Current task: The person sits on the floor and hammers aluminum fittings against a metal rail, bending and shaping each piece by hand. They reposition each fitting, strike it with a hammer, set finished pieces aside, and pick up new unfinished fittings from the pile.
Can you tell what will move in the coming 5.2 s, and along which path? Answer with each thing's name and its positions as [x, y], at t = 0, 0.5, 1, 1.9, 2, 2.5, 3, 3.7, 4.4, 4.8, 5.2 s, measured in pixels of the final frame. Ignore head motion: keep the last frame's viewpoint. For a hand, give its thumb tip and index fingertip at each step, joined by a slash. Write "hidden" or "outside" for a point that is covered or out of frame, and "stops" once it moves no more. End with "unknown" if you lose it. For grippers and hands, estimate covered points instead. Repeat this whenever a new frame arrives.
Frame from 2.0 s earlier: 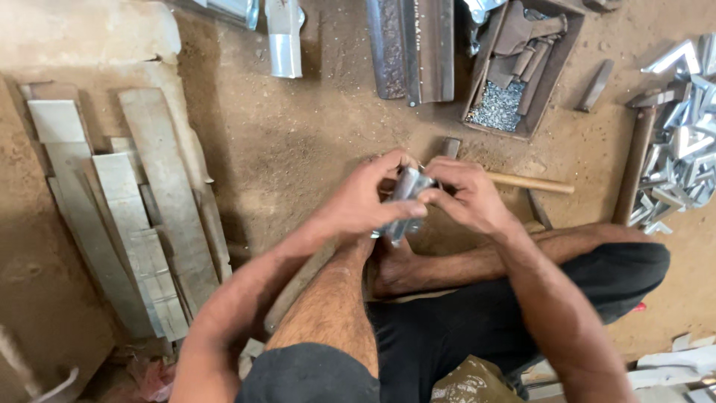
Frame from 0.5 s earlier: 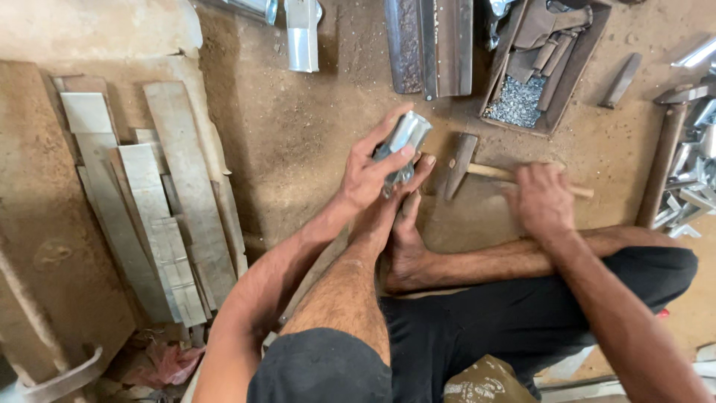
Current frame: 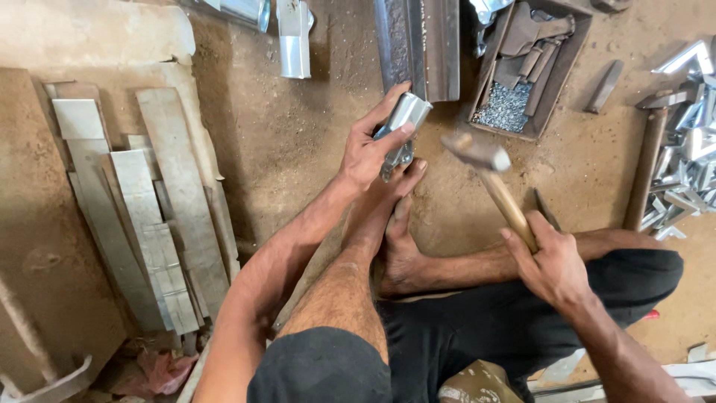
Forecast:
wooden-handled hammer: [497, 188] [511, 190] [479, 159] [492, 189] [490, 189] [492, 204] [492, 204] [492, 204] [492, 204] [492, 204] [480, 192]
shiny aluminum tube fitting: [402, 129] [402, 125] [399, 124] [403, 123] [398, 131] [358, 140] [375, 134] [386, 143] [385, 151] [384, 149] [382, 127]
left hand: [409, 130]/[405, 90] [410, 129]/[405, 87] [407, 128]/[405, 89] [410, 127]/[409, 86] [405, 140]/[399, 93] [374, 180]/[361, 117] [371, 146]/[373, 104] [396, 157]/[399, 114] [383, 150]/[402, 118] [383, 154]/[394, 122] [397, 135]/[397, 107]
right hand: [512, 236]/[526, 227] [502, 214]/[510, 202] [498, 200]/[511, 190] [497, 221]/[518, 224] [507, 223]/[524, 218] [492, 101]/[497, 99] [506, 99]/[513, 97] [425, 92]/[427, 78] [372, 138]/[374, 114] [367, 104]/[363, 96] [453, 188]/[478, 149]

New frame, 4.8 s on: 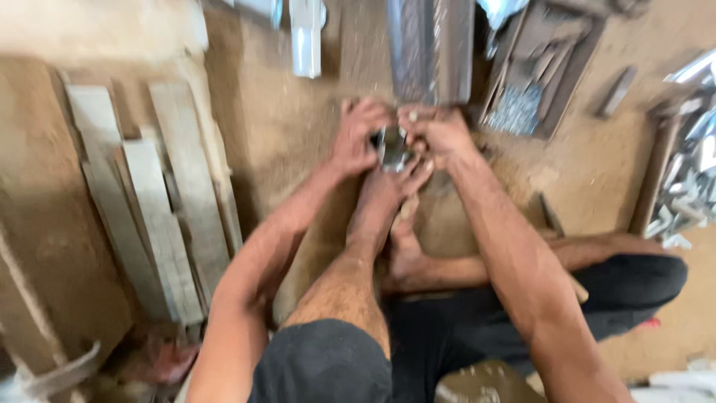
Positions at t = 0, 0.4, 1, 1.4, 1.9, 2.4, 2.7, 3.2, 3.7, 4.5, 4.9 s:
wooden-handled hammer: [576, 289] [485, 193] [494, 161] [502, 152] [510, 167] [498, 143] [489, 141] [537, 172] [571, 207] [489, 204] [489, 204]
shiny aluminum tube fitting: [392, 147] [390, 125] [392, 116] [395, 114] [396, 109] [397, 106] [397, 104] [397, 105] [397, 101] outside outside
shiny aluminum tube fitting: [305, 36] [305, 36] [305, 36] [305, 36] [305, 36] [305, 36] [305, 36] [305, 36] [305, 36] [305, 36] [301, 12]
left hand: [390, 152]/[403, 120] [405, 134]/[407, 105] [405, 126]/[403, 104] [408, 126]/[405, 107] [411, 123]/[405, 102] [409, 124]/[402, 99] [402, 123]/[402, 97] [402, 124]/[402, 98] [405, 121]/[401, 98] [374, 44]/[349, 6] [328, 56]/[294, 11]
right hand: [377, 102]/[373, 93] [459, 189]/[486, 150] [503, 207]/[517, 180] [505, 202]/[526, 167] [505, 193]/[528, 154] [507, 197]/[526, 166] [500, 193]/[517, 161] [512, 192]/[540, 163] [513, 214]/[537, 204] [514, 150]/[519, 137] [497, 104]/[500, 95]

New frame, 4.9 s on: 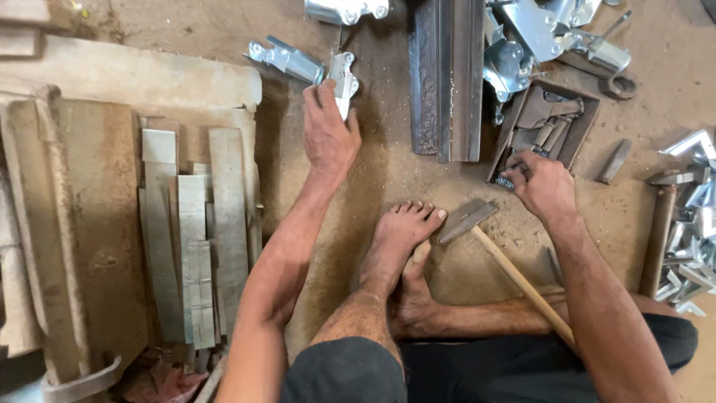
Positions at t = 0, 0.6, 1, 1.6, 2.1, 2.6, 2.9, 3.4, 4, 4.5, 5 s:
wooden-handled hammer: [501, 260] [501, 260] [501, 260] [501, 260] [501, 260] [501, 260] [488, 244] [512, 238] [523, 266] [499, 209] [662, 361]
shiny aluminum tube fitting: [340, 83] [379, 186] [405, 219] [442, 258] [427, 221] [426, 220] [421, 213] [425, 181] [424, 176] stops
left hand: [356, 116]/[331, 80] [356, 157]/[387, 150] [423, 218]/[410, 176] [429, 218]/[441, 221] [421, 211]/[434, 184] [433, 226]/[436, 186] [427, 213]/[429, 177] [434, 180]/[432, 145] [432, 180]/[431, 144] [429, 178]/[433, 147] [433, 176]/[434, 140]
right hand: [504, 165]/[507, 157] [482, 166]/[483, 161] [445, 160]/[449, 156] [452, 244]/[452, 234] [439, 213]/[441, 207] [437, 211]/[441, 204] [471, 242]/[492, 214] [516, 281]/[531, 286] [509, 259]/[518, 251] [513, 257]/[526, 255] [626, 338]/[655, 334]

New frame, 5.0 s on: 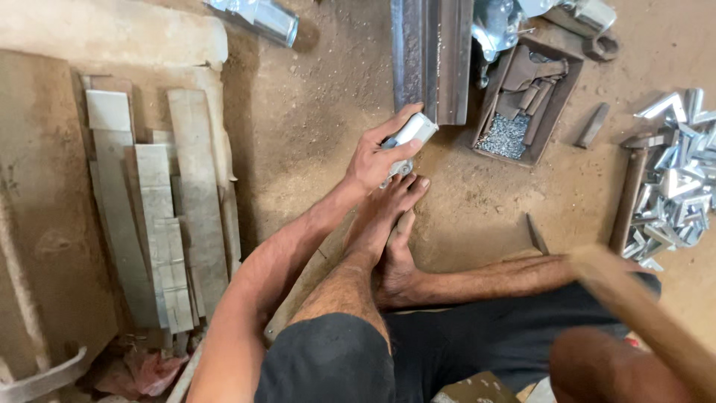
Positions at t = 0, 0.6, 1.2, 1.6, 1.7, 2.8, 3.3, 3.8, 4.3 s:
wooden-handled hammer: [643, 313] [483, 227] [503, 198] [503, 198] [503, 198] [503, 198] [503, 198] [490, 196] [487, 213]
shiny aluminum tube fitting: [409, 140] [381, 161] [369, 165] [382, 154] [390, 156] [391, 166] [392, 165] [389, 147] [387, 128]
left hand: [416, 143]/[417, 106] [387, 161]/[391, 129] [383, 166]/[377, 143] [402, 161]/[392, 120] [405, 167]/[399, 130] [393, 172]/[406, 141] [397, 162]/[405, 142] [400, 153]/[406, 131] [400, 138]/[398, 118]
right hand: [607, 295]/[632, 289] [504, 212]/[508, 206] [499, 130]/[508, 126] [502, 123]/[504, 119] [507, 119]/[508, 116] [397, 161]/[385, 137] [383, 121]/[381, 112] [466, 204]/[484, 183] [499, 234]/[505, 217]

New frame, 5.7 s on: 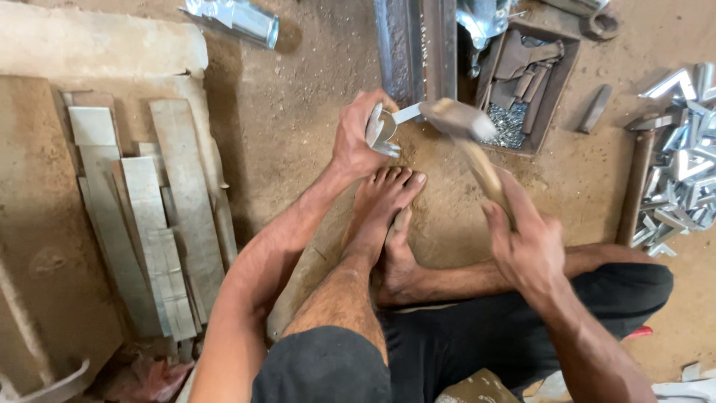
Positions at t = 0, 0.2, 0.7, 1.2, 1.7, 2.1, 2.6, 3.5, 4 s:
wooden-handled hammer: [479, 162] [482, 173] [501, 192] [467, 155] [606, 332] [485, 200] [484, 216] stops
shiny aluminum tube fitting: [384, 130] [383, 129] [382, 126] [383, 125] [383, 122] [367, 103] outside outside hidden
shiny aluminum tube fitting: [236, 19] [236, 19] [236, 19] [236, 19] [236, 19] [236, 19] [232, 16] [392, 190] [389, 192]
left hand: [389, 133]/[388, 116] [388, 135]/[389, 117] [387, 134]/[389, 118] [386, 134]/[388, 117] [385, 133]/[388, 117] [391, 130]/[393, 102] [262, 34]/outside [405, 180]/[397, 149] [418, 203]/[394, 148]
right hand: [487, 205]/[501, 168] [490, 211]/[505, 175] [492, 218]/[511, 187] [483, 206]/[498, 181] [529, 253]/[553, 234] [501, 231]/[517, 222] [479, 129]/[486, 108] [512, 121]/[512, 114] [420, 131]/[425, 122]

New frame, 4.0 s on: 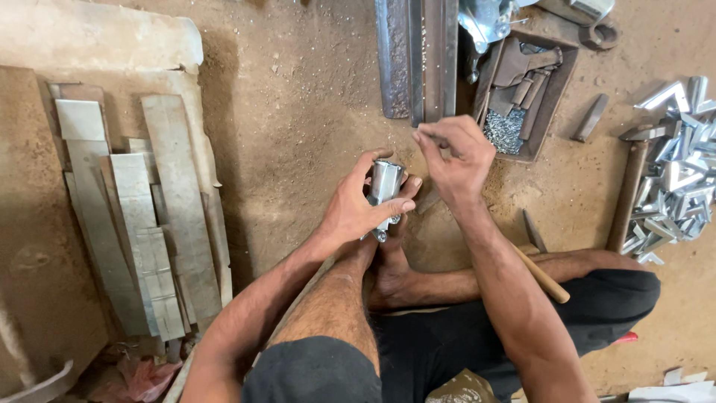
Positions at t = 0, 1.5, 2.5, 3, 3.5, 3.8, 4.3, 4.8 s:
wooden-handled hammer: [535, 272] [535, 272] [477, 217] [490, 200] [489, 185] [479, 175] [516, 249] [494, 234]
shiny aluminum tube fitting: [385, 196] [397, 184] [398, 154] [398, 145] [400, 140] stops
left hand: [413, 207]/[390, 151] [382, 165]/[406, 143] [402, 156]/[402, 118] [404, 145]/[403, 109] [404, 143]/[407, 107] [405, 141]/[407, 105] [407, 139]/[410, 103] [409, 138]/[413, 100]
right hand: [417, 134]/[423, 126] [409, 170]/[409, 166] [485, 247]/[497, 231] [491, 227]/[502, 217] [494, 228]/[507, 209] [489, 217]/[503, 216] [491, 235]/[501, 223] [568, 271]/[586, 270]

